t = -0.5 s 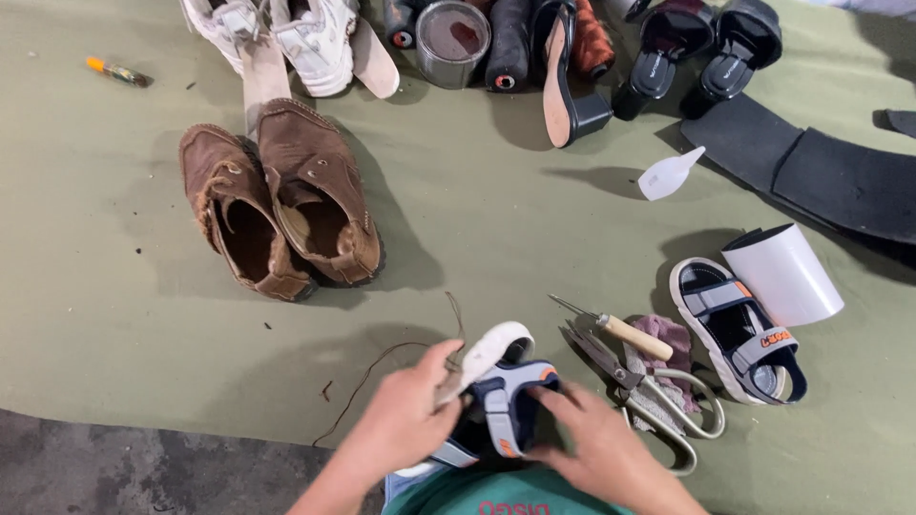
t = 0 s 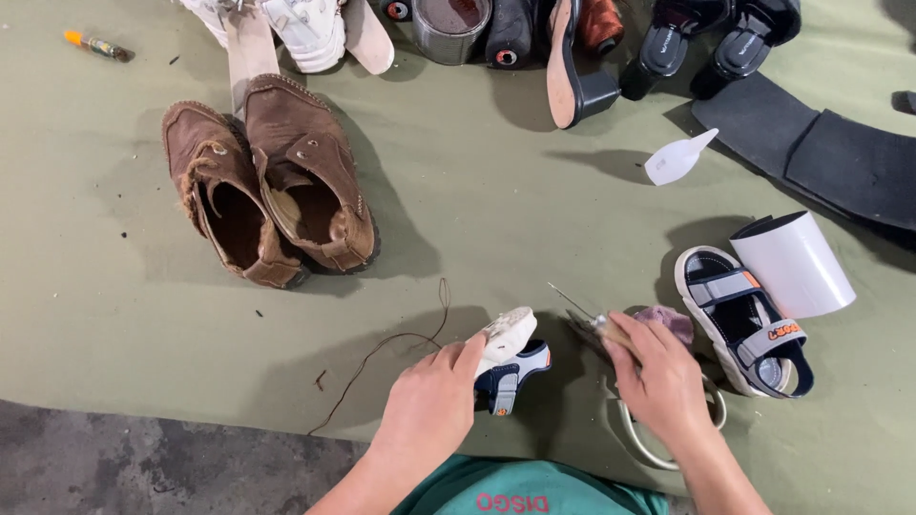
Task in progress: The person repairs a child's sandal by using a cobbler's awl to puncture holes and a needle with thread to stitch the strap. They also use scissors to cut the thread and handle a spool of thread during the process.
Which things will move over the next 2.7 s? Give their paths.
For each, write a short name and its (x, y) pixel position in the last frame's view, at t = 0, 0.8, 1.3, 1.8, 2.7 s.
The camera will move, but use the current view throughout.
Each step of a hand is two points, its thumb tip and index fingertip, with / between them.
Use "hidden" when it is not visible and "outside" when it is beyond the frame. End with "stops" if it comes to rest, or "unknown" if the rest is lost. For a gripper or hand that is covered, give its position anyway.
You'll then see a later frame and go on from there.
wooden-handled cobbler's awl: (611, 332) (541, 393) (543, 393) (537, 392) (535, 397)
left hand: (456, 380)/(475, 340) (461, 365)/(470, 335) stops
right hand: (610, 346)/(612, 319) (553, 416)/(537, 372) (557, 417)/(539, 373) (542, 408)/(537, 366) (545, 393)/(523, 373)

